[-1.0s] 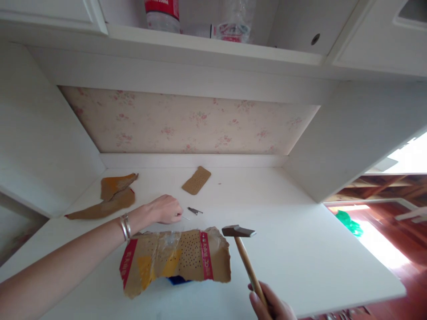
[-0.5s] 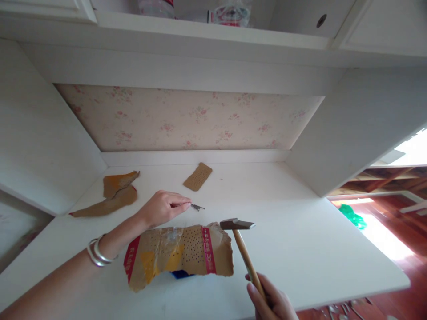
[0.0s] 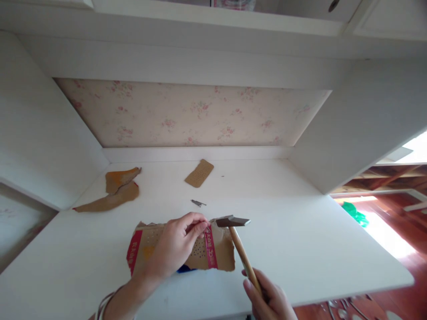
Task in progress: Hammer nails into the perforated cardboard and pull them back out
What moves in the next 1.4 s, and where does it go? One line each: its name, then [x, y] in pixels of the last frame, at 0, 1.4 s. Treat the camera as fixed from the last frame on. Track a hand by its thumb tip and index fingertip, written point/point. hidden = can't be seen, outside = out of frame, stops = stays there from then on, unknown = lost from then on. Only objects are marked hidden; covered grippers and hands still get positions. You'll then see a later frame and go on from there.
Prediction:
left hand: [207, 223]/[208, 229] [206, 232]/[209, 229]

